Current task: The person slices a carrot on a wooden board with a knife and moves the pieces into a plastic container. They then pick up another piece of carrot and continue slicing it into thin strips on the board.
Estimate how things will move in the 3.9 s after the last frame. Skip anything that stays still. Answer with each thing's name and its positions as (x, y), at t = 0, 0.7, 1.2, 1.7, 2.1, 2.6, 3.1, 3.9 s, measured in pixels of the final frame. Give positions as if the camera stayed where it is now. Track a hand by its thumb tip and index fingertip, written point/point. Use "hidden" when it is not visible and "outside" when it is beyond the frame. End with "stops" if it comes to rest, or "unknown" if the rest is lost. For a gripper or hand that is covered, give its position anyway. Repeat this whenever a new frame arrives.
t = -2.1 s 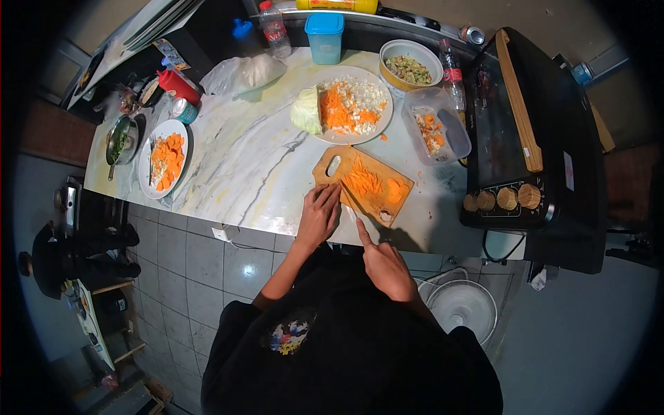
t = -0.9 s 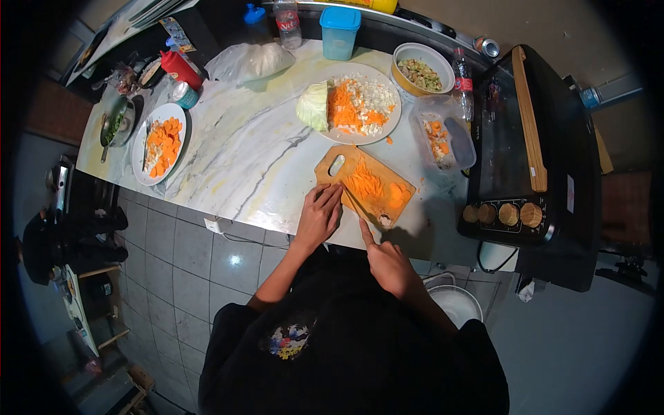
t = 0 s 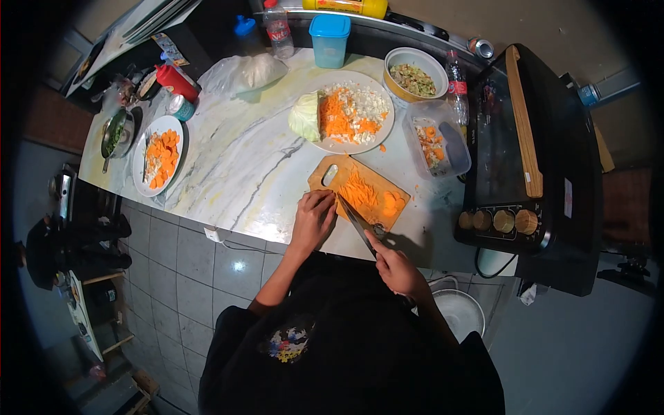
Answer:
kitchen knife: (356, 222) (360, 224) (363, 222) (364, 221) (394, 214) (414, 212) (418, 224) (356, 216)
carrot piece: hidden hidden hidden hidden hidden hidden (385, 211) (320, 202)
left hand: (332, 208)/(333, 196) (338, 206)/(339, 199) (339, 205)/(340, 198) (329, 193)/(328, 187) (339, 194)/(337, 189) (387, 214)/(387, 203) (381, 216)/(376, 212) (313, 198)/(317, 192)
right hand: (380, 264)/(369, 232) (380, 264)/(371, 232) (377, 266)/(372, 233) (380, 265)/(374, 232) (403, 258)/(404, 225) (416, 261)/(421, 230) (415, 269)/(421, 240) (374, 264)/(368, 230)

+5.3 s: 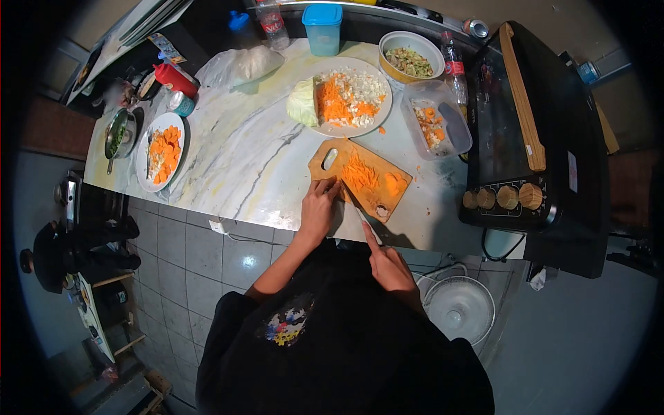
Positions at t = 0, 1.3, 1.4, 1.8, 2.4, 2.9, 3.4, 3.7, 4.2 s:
kitchen knife: (358, 210) (359, 207) (364, 207) (354, 204) (354, 204) (352, 208) (349, 208) (346, 193) (354, 202)
right hand: (374, 258)/(367, 222) (380, 259)/(370, 219) (381, 259)/(372, 218) (374, 257)/(365, 218) (371, 253)/(365, 214) (363, 262)/(361, 222) (361, 264)/(359, 222) (360, 245)/(355, 202) (367, 256)/(363, 216)

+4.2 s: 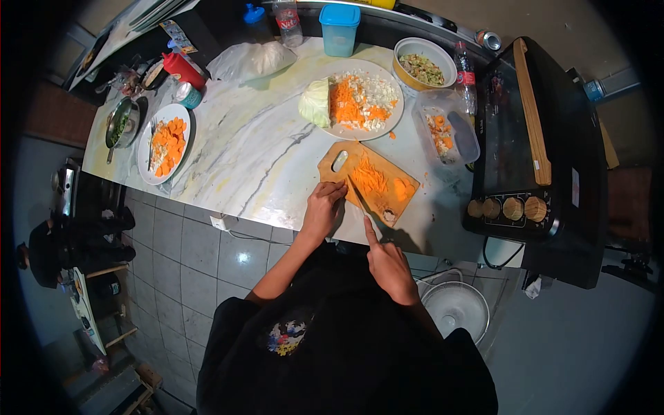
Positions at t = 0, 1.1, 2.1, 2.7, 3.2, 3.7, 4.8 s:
left hand: (340, 200)/(346, 187) (338, 196)/(345, 183) (337, 196)/(345, 184) (339, 196)/(346, 184) (342, 192)/(345, 183) (342, 183)/(340, 178) (343, 182)/(340, 178)
right hand: (373, 257)/(371, 217) (363, 265)/(367, 225) (360, 267)/(363, 225) (365, 254)/(364, 214) (369, 255)/(368, 216) (368, 257)/(370, 221) (360, 266)/(365, 225)

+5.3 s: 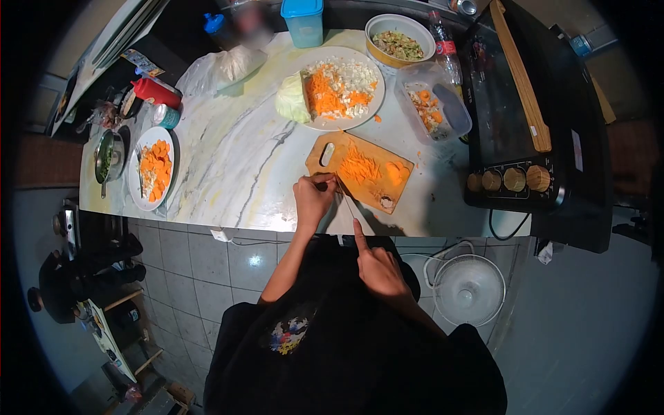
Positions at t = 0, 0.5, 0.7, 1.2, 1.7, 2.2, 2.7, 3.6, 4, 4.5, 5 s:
kitchen knife: (350, 205) (348, 202) (346, 196) (353, 203) (358, 201) (358, 201) (396, 185) (427, 198) (361, 208) (357, 202) (360, 200)
carrot piece: hidden hidden hidden hidden hidden hidden hidden (373, 168) (333, 178) (327, 179) (334, 178)
left hand: (334, 179)/(331, 175) (333, 180)/(331, 176) (332, 180)/(331, 176) (333, 179)/(330, 176) (330, 181)/(329, 176) (334, 180)/(330, 178) (349, 174)/(346, 167) (371, 166)/(370, 162) (330, 185)/(327, 177) (323, 181)/(320, 174) (332, 180)/(332, 171)
right hand: (365, 263)/(361, 218) (365, 257)/(362, 215) (366, 251)/(358, 204) (377, 258)/(367, 218) (377, 252)/(371, 212) (374, 248)/(369, 210) (408, 241)/(408, 199) (424, 253)/(438, 214) (380, 255)/(375, 221) (375, 246)/(370, 212) (376, 248)/(371, 213)

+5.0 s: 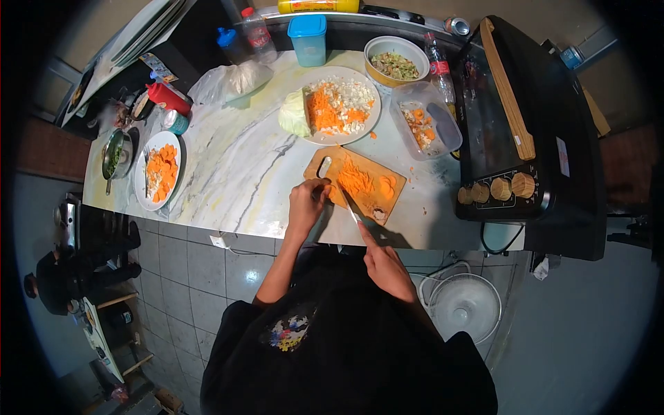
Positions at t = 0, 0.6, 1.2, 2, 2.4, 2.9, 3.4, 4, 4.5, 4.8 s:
kitchen knife: (353, 210) (351, 213) (354, 217) (358, 217) (353, 218) (351, 215) (352, 218) (365, 207) (375, 205) (377, 207)
carrot piece: (330, 189) (336, 196) (334, 196) (337, 196) (337, 199) (337, 199) (337, 200) (326, 185) (339, 197) (340, 195)
left hand: (328, 191)/(328, 183) (329, 195)/(328, 188) (325, 198)/(332, 186) (325, 205)/(335, 192) (324, 212)/(335, 191) (325, 213)/(333, 190) (325, 211)/(334, 192) (321, 190)/(322, 183) (342, 200)/(333, 197) (340, 195)/(334, 194)
right hand: (367, 256)/(363, 222) (363, 260)/(362, 224) (368, 265)/(365, 229) (371, 265)/(367, 229) (369, 267)/(363, 231) (371, 265)/(362, 225) (375, 270)/(362, 231) (382, 259)/(377, 221) (391, 255)/(386, 218) (390, 259)/(388, 221)

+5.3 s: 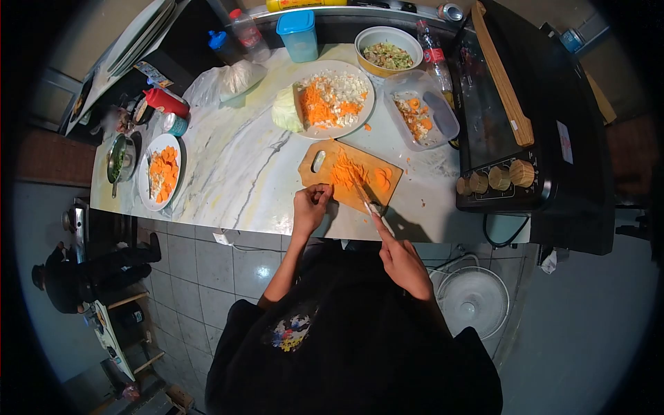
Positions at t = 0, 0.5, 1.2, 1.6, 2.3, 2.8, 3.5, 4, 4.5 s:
kitchen knife: (366, 200) (365, 202) (360, 206) (360, 204) (372, 207) (348, 207) stops
carrot piece: (329, 191) (329, 188) (324, 185) (323, 160) (327, 151) (319, 177) (324, 183) stops
left hand: (330, 190)/(328, 189) (331, 191)/(331, 187) (320, 190)/(318, 187) (333, 161)/(332, 159) (325, 158)/(331, 150) (321, 178)/(316, 174) (322, 181)/(317, 180) stops
right hand: (382, 252)/(379, 212) (382, 253)/(376, 213) (378, 254)/(372, 216) (378, 255)/(374, 217) (385, 257)/(380, 219) (370, 255)/(361, 221) (367, 251)/(359, 215) stops

